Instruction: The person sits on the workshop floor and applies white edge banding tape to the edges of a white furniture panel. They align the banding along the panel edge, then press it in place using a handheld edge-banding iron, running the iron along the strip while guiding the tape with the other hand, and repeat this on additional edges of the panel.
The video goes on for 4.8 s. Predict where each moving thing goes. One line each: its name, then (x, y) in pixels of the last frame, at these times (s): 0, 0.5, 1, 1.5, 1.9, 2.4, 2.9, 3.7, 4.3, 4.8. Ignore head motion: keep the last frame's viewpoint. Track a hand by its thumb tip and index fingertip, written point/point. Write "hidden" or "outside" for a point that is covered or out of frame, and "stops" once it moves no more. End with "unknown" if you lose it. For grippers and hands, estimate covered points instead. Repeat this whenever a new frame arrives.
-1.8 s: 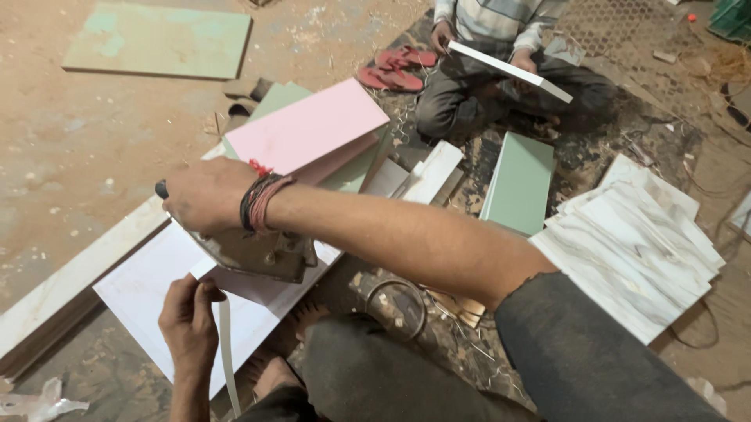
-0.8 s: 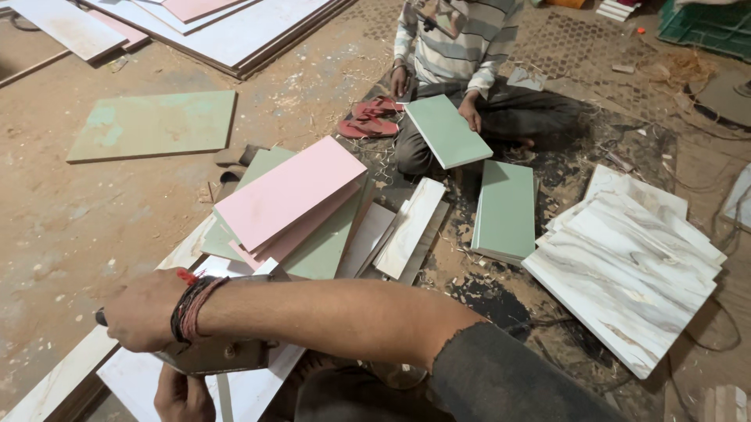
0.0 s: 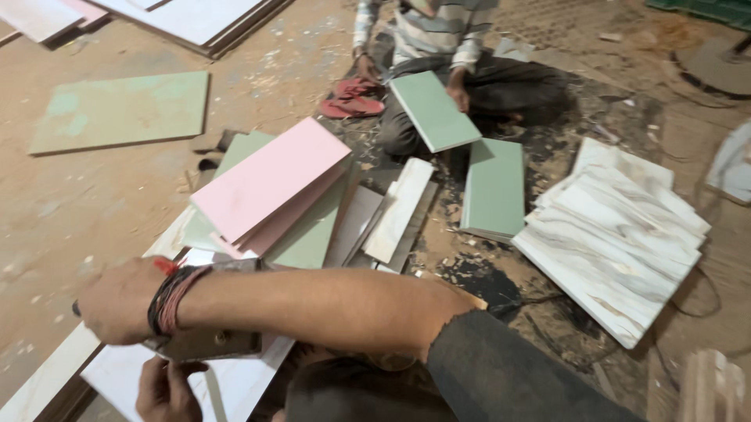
metal iron with black handle: (202, 338) (239, 291) (224, 292) (244, 284) (418, 290) (509, 359) (447, 303) stops
white furniture panel: (229, 358) (234, 332) (234, 338) (245, 334) (238, 320) (233, 317) (236, 314) (236, 326) (230, 327) (262, 289)
white edge banding tape: (215, 394) (217, 413) (195, 370) outside (225, 418) (229, 408) (229, 405) (194, 324) (189, 328) (265, 260)
left hand: (177, 358)/(180, 351) (185, 359)/(187, 353) (191, 353)/(187, 341) (191, 357)/(187, 348) (178, 369)/(187, 363) (169, 380)/(178, 368) (173, 372)/(182, 372) (193, 349)/(185, 336) (190, 345)/(180, 332) (209, 354)/(193, 339)
right hand: (100, 317)/(103, 311) (170, 271)/(181, 269) (137, 282)/(169, 260) (170, 264)/(189, 244) (402, 277)/(408, 257) (482, 328)/(488, 317) (494, 233)/(493, 245) (146, 317)/(145, 270) (237, 309)/(183, 265) outside/(87, 393)

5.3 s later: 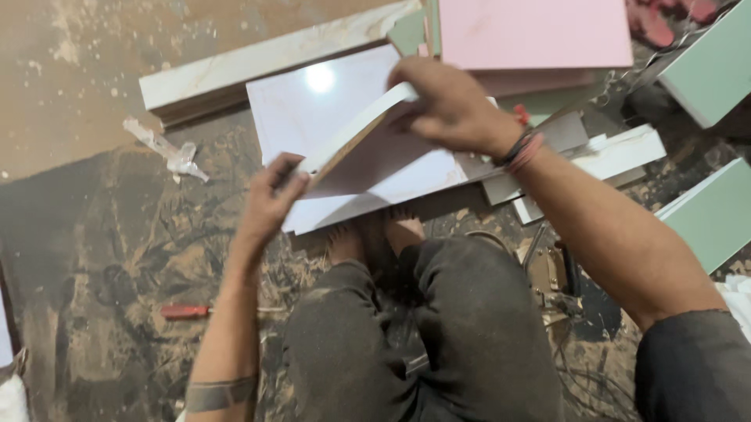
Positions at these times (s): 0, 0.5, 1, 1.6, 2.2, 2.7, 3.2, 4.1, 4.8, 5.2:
metal iron with black handle: (556, 279) (556, 279) (556, 279) (556, 279) (539, 257) (500, 133) (428, 145) (486, 123) (351, 168) (459, 129)
white furniture panel: (366, 150) (373, 174) (385, 170) (407, 159) (404, 163) (399, 165) (377, 172) (378, 173) (323, 194) (379, 175)
white edge banding tape: (323, 155) (292, 180) (266, 193) (281, 185) (285, 191) (280, 195) (273, 200) (307, 180) (288, 188) (315, 180)
left hand: (311, 175)/(312, 165) (286, 183)/(284, 174) (348, 166)/(346, 148) (389, 155)/(390, 150) (402, 154)/(402, 151) (398, 156)/(400, 152) (371, 164)/(372, 159) (295, 190)/(295, 189) (280, 198)/(275, 194) (303, 191)/(301, 187)
right hand: (414, 119)/(399, 88) (441, 144)/(443, 130) (431, 146)/(433, 131) (539, 187)/(555, 173) (542, 214)/(542, 226) (508, 88)/(514, 98) (424, 100)/(432, 100) (488, 78)/(501, 75) (327, 135)/(342, 125) (454, 90)/(456, 79)

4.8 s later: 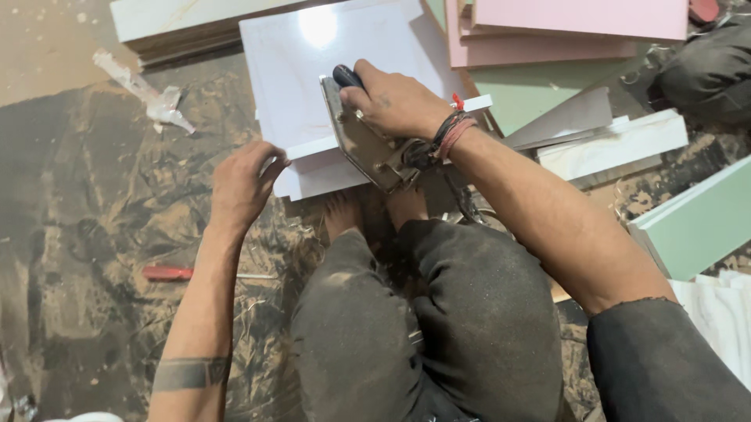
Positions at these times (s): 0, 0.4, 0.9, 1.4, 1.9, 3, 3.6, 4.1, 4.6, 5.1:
metal iron with black handle: (368, 134) (497, 99) (462, 108) (321, 146) (295, 154) (270, 164) (279, 162) (382, 129) (601, 152) (591, 262)
white furniture panel: (334, 162) (401, 145) (385, 150) (392, 145) (389, 146) (390, 148) (393, 146) (364, 158) (396, 147) (392, 146)
white edge banding tape: (296, 151) (327, 144) (321, 147) (207, 254) (197, 236) (237, 238) (240, 239) (256, 240) (292, 207) (302, 209)
left hand: (285, 162)/(280, 157) (313, 156)/(311, 152) (309, 159)/(306, 151) (287, 152)/(284, 141) (292, 152)/(287, 160) (293, 164)/(290, 147) (293, 167)/(291, 150) (305, 151)/(305, 145) (296, 159)/(297, 153) (299, 159)/(300, 156)
right hand: (347, 93)/(363, 82) (499, 51)/(501, 38) (472, 60)/(477, 58) (320, 95)/(344, 86) (299, 98)/(325, 90) (289, 103)/(316, 95) (292, 103)/(318, 92) (390, 80)/(411, 72) (584, 112)/(579, 119) (586, 235)/(583, 233)

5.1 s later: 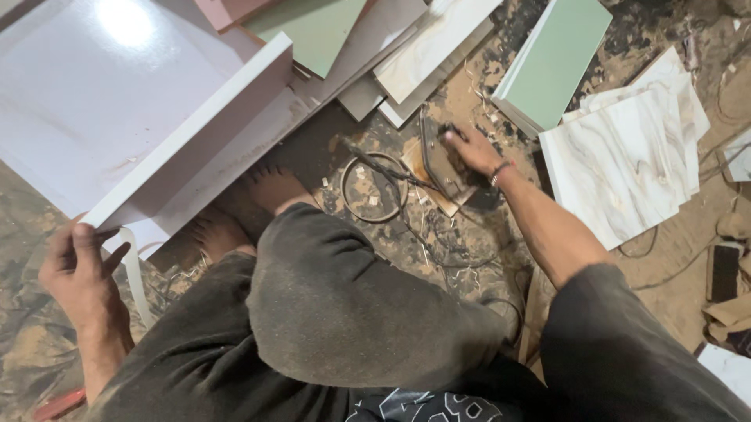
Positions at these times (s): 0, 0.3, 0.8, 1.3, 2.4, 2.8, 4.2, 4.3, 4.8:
metal iron with black handle: (448, 162) (439, 146) (425, 154) stops
white furniture panel: (199, 147) (200, 144) (207, 141) (203, 118) (195, 139) (211, 116) (185, 60) (213, 51) (199, 47)
white edge banding tape: (134, 270) (138, 272) (110, 223) (85, 215) (70, 280) (86, 278) (38, 110) (92, 287) (79, 280)
small pink wooden block: hidden hidden outside hidden (187, 70) (117, 116) outside stops
left hand: (83, 224)/(91, 217) (84, 224)/(93, 214) (80, 211)/(92, 201) (83, 207)/(95, 199) (149, 182)/(104, 174) (153, 179)/(114, 167) (90, 100)/(34, 48) (102, 107)/(58, 65) (93, 76)/(57, 41)
right hand: (444, 133)/(445, 131) (436, 119)/(436, 113) (206, 25)/(230, 27) (38, 197)/(62, 172) (160, 85)/(206, 92) (100, 167)/(87, 128) (242, 88)/(226, 58) (251, 83)/(233, 48) (258, 56)/outside

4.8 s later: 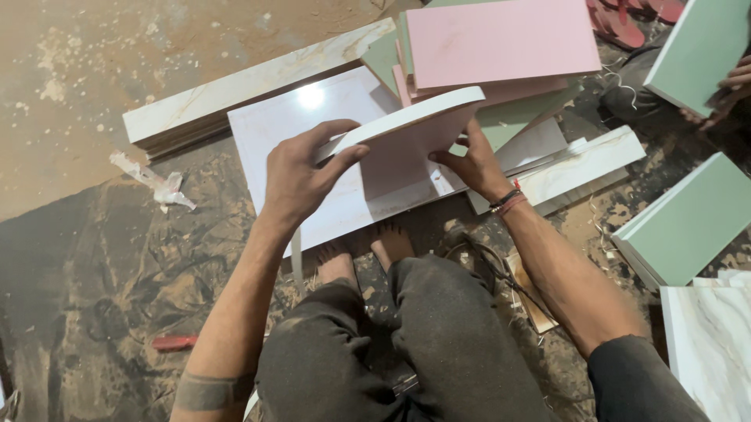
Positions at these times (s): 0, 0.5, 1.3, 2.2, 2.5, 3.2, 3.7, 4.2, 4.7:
metal iron with black handle: (530, 275) (530, 275) (537, 269) (488, 108) (434, 121) (374, 133) (381, 127) (379, 125) (376, 130)
white furniture panel: (408, 143) (409, 143) (403, 149) (393, 161) (381, 167) (372, 181) stops
white edge banding tape: (297, 252) (307, 240) (316, 246) (309, 251) (312, 254) (354, 149) (355, 148) (346, 126) (340, 239)
left hand: (366, 148)/(354, 126) (354, 145)/(343, 127) (356, 147)/(343, 129) (351, 149)/(338, 131) (353, 147)/(338, 129) (345, 135)/(347, 150) (347, 132)/(350, 146) (344, 121)/(335, 127) (324, 163)/(332, 166)
right hand: (432, 154)/(444, 119) (505, 171)/(514, 156) (527, 232)/(533, 227) (480, 16)/(488, 15) (410, 34)/(420, 23) (360, 44)/(381, 33) (365, 41)/(384, 25) (366, 38)/(383, 21) (356, 46)/(374, 21)

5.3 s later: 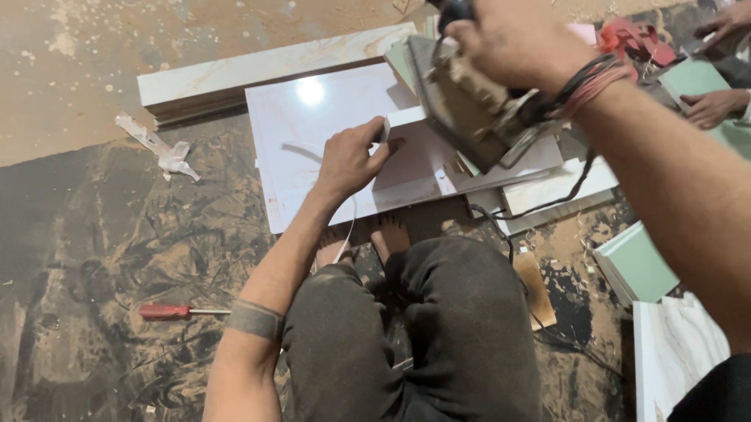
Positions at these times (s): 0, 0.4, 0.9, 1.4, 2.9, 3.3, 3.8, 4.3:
metal iron with black handle: (469, 98) (510, 86) (462, 107) (576, 243) (553, 249) stops
white furniture panel: (417, 152) (427, 148) (412, 173) (434, 142) (434, 151) (446, 134) (440, 152) (447, 150)
left hand: (402, 144)/(385, 138) (402, 144)/(385, 142) (397, 146)/(384, 139) (391, 147)/(387, 126) (406, 136)/(400, 122) (399, 147)/(393, 127) (400, 154)/(397, 140) (413, 146)/(398, 137)
right hand: (451, 29)/(465, 17) (498, 15)/(505, 15) (419, 53)/(436, 28) (574, 229)/(582, 219) (445, 83)/(440, 81) (316, 121)/(331, 94) (341, 115)/(346, 61) (497, 82)/(496, 57)

